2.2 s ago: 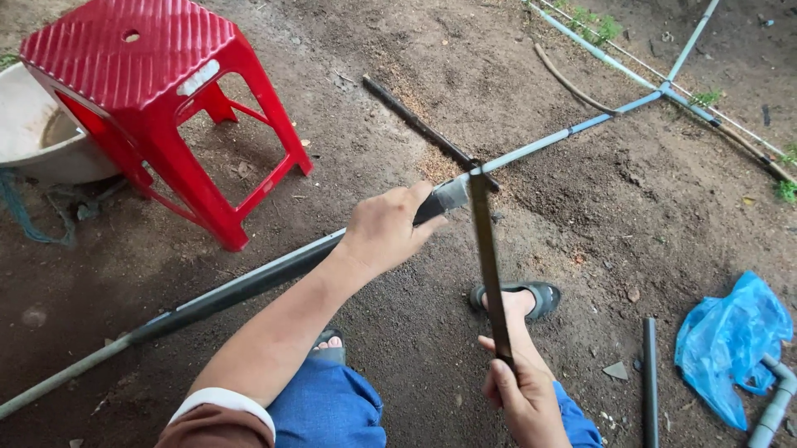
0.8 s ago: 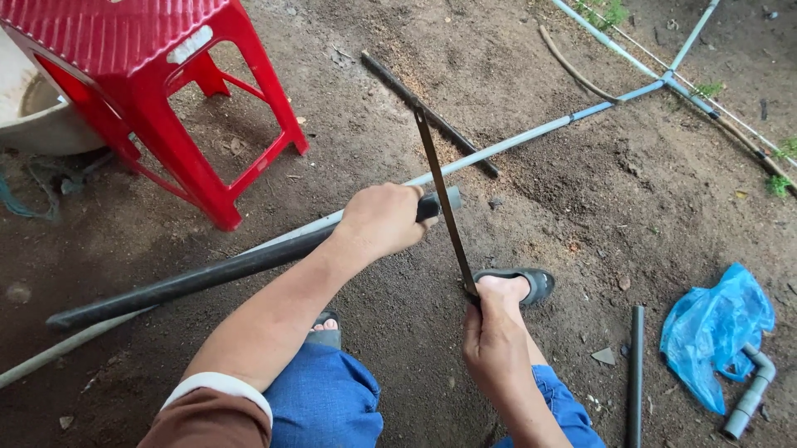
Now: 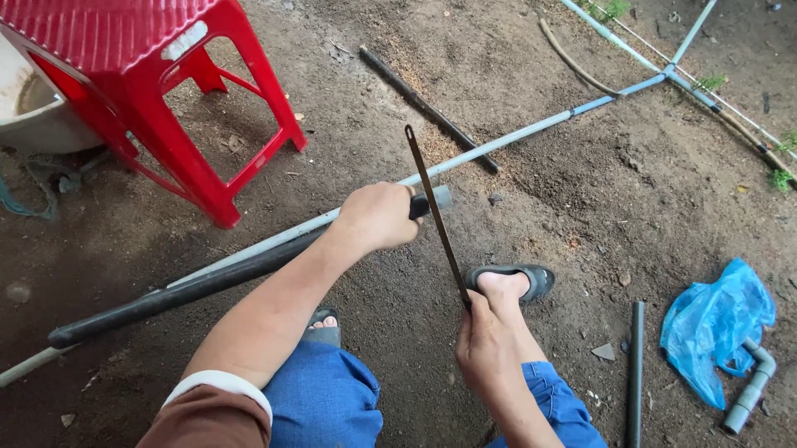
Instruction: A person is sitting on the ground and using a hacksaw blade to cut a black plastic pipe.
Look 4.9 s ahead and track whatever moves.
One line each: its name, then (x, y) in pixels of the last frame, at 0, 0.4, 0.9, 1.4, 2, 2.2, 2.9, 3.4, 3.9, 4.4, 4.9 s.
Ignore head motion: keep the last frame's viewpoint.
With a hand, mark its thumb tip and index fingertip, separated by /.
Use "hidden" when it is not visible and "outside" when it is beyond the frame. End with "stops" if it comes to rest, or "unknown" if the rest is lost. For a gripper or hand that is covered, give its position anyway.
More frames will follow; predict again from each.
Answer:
black plastic pipe with grey end: (253, 268) (250, 271) (232, 271) (265, 271) (313, 247) (288, 258) (237, 314) (275, 281) (432, 204) (390, 274) (402, 272)
hacksaw blade: (438, 218) (432, 212) (422, 231) (427, 273) (412, 238) (419, 238) (442, 238) (452, 242) (487, 227) (526, 228) (528, 226)
left hand: (405, 219)/(398, 222) (397, 238)/(396, 239) (393, 232)/(384, 233) (390, 249)/(384, 244) (380, 243)/(373, 237) (400, 265)/(393, 257) (410, 225)/(396, 233) (408, 240)/(398, 248) (443, 212)/(427, 211) (461, 248)/(480, 218) (456, 216)/(455, 206)
right hand: (469, 317)/(470, 293) (454, 299)/(457, 286) (448, 312)/(444, 307) (436, 321)/(437, 313) (431, 318)/(432, 310) (431, 319)/(433, 309) (443, 323)/(445, 308) (442, 326)/(441, 311) (464, 329)/(461, 310) (477, 346)/(476, 320) (476, 353)/(473, 326)

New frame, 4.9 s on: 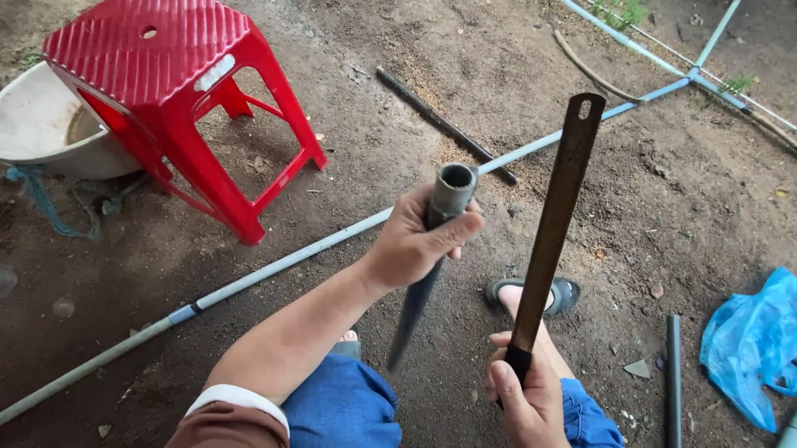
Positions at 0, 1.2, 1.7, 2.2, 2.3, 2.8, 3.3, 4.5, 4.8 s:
black plastic pipe with grey end: (421, 284) (418, 262) (402, 247) (320, 252) (295, 272) (275, 284) (248, 317) (239, 312) (240, 294)
hacksaw blade: (550, 236) (523, 245) (523, 243) (494, 238) (477, 236) (455, 222) (437, 231) (423, 270) (423, 252)
left hand: (474, 228)/(473, 218) (424, 164)/(452, 171) (422, 163)/(439, 161) (454, 221)/(434, 199) (452, 228)/(431, 210) (437, 242)/(425, 237) (418, 242)/(407, 248) (394, 262)/(389, 262) (401, 270)/(394, 270)
right hand: (498, 366)/(495, 339) (487, 370)/(485, 345) (480, 369)/(481, 339) (487, 356)/(480, 324) (487, 348)/(480, 321) (481, 322)/(483, 299) (464, 320)/(469, 301) (445, 342)/(447, 331) (443, 322)/(445, 313)

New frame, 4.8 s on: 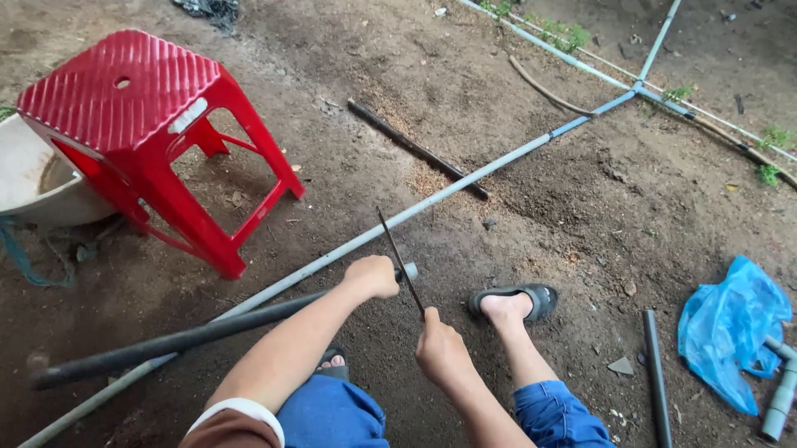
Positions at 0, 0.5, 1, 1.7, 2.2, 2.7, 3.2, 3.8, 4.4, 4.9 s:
black plastic pipe with grey end: (224, 327) (220, 346) (224, 347) (214, 370) (243, 321) (225, 326) (224, 323) (240, 314) (239, 331) (236, 326)
hacksaw blade: (402, 268) (397, 281) (404, 278) (399, 292) (400, 276) (396, 257) (394, 270) (400, 263) (398, 286) (397, 269)
left hand: (383, 288)/(376, 289) (366, 280)/(363, 280) (384, 296)/(377, 298) (375, 290)/(367, 288) (377, 292)/(376, 292) (381, 280)/(375, 279) (371, 276)/(367, 280) (386, 296)/(379, 293) (367, 286)/(364, 285) (379, 285)/(371, 281)
right hand: (428, 335)/(429, 325) (427, 347)/(430, 341) (425, 340)/(428, 329) (421, 357)/(423, 356) (422, 341)/(425, 334) (425, 325)/(423, 325) (420, 333)/(416, 335) (419, 325)/(421, 322) (422, 349)/(425, 349) (420, 330)/(423, 325)

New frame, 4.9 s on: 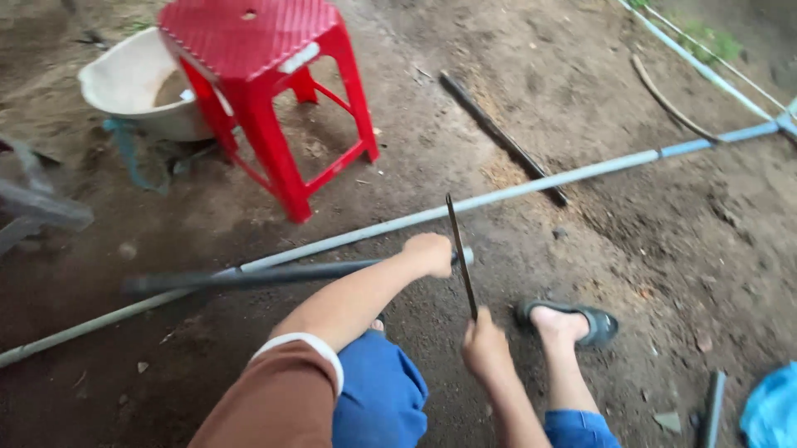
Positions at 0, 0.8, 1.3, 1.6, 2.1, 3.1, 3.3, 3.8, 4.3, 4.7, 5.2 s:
black plastic pipe with grey end: (301, 273) (301, 260) (314, 257) (313, 262) (315, 276) (283, 305) (385, 336) (427, 318) (428, 312) (249, 360) (271, 322)
hacksaw blade: (462, 260) (464, 249) (472, 247) (471, 243) (472, 262) (487, 313) (504, 335) (463, 333) (443, 312) (446, 314) (469, 274)
left hand: (440, 270)/(433, 264) (441, 275)/(435, 271) (452, 277)/(447, 273) (453, 276)/(448, 272) (450, 265)/(442, 266) (448, 273)/(438, 271) (457, 306)/(447, 305) (435, 337)/(425, 319) (434, 325)/(423, 318) (439, 328)/(425, 326) (457, 300)/(448, 277)
right hand: (471, 326)/(475, 322) (470, 311)/(472, 313) (480, 314)/(477, 317) (483, 312)/(480, 315) (477, 335)/(473, 333) (493, 399)/(485, 388) (505, 419)/(496, 401) (476, 410)/(479, 386) (468, 385)/(467, 369) (472, 388)/(472, 373) (489, 361)/(491, 347)

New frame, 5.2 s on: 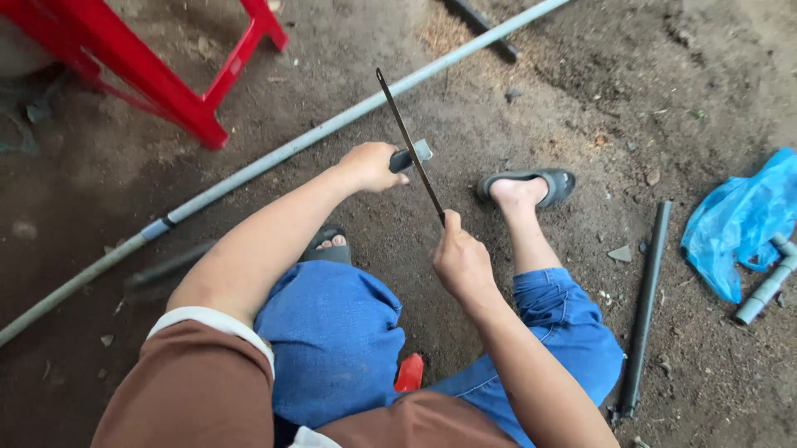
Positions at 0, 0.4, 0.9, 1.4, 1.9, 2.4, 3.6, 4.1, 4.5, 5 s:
black plastic pipe with grey end: (205, 251) (239, 151) (249, 165) (221, 182) (239, 152) (226, 176) (242, 140) (212, 147) (237, 157) (213, 148)
hacksaw blade: (412, 149) (454, 130) (453, 104) (434, 138) (440, 121) (428, 125) (447, 85) (428, 78) (448, 71) (443, 81)
left hand: (406, 182)/(394, 160) (427, 133)/(416, 129) (428, 155)/(422, 155) (396, 123)/(389, 127) (409, 135)/(396, 132) (386, 126)/(380, 120) (423, 133)/(410, 124) (404, 126)/(393, 122) (423, 141)/(412, 139) (410, 144)/(402, 141)
right hand: (447, 236)/(448, 221) (473, 224)/(477, 213) (468, 191)/(469, 183) (460, 221)/(462, 215) (453, 205)/(461, 195) (450, 216)/(458, 205) (459, 173)/(461, 169) (452, 178)/(454, 170) (460, 174)/(462, 165) (453, 179)/(454, 172)

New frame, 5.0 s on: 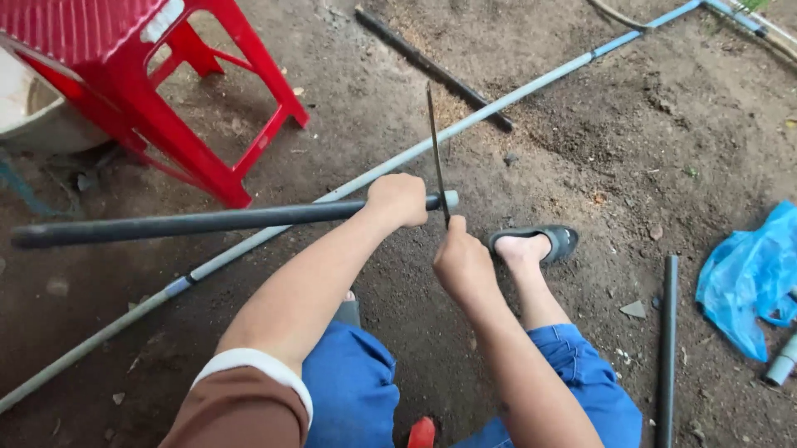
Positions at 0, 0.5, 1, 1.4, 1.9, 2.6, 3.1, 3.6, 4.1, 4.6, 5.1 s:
black plastic pipe with grey end: (237, 219) (234, 257) (216, 212) (224, 223) (222, 210) (233, 242) (220, 271) (245, 242) (253, 214) (244, 260) (237, 239)
hacksaw blade: (438, 158) (424, 191) (420, 175) (418, 170) (426, 147) (417, 189) (398, 182) (406, 172) (423, 154) (406, 182) (410, 192)
left hand: (411, 211)/(404, 209) (396, 186)/(384, 181) (391, 201)/(385, 194) (394, 202)/(386, 197) (408, 198)/(399, 196) (388, 204)/(382, 203) (370, 192)/(363, 191) (382, 186)/(372, 184) (406, 208)/(397, 199) (382, 194)/(375, 189) (385, 210)/(376, 206)
right hand: (451, 243)/(452, 236) (449, 279)/(450, 274) (435, 262)/(439, 253) (438, 256)/(438, 253) (443, 226)/(445, 224) (437, 248)/(438, 243) (430, 257)/(432, 257) (435, 241)/(441, 239) (439, 225)/(440, 221) (436, 254)/(439, 254) (432, 260)/(436, 254)

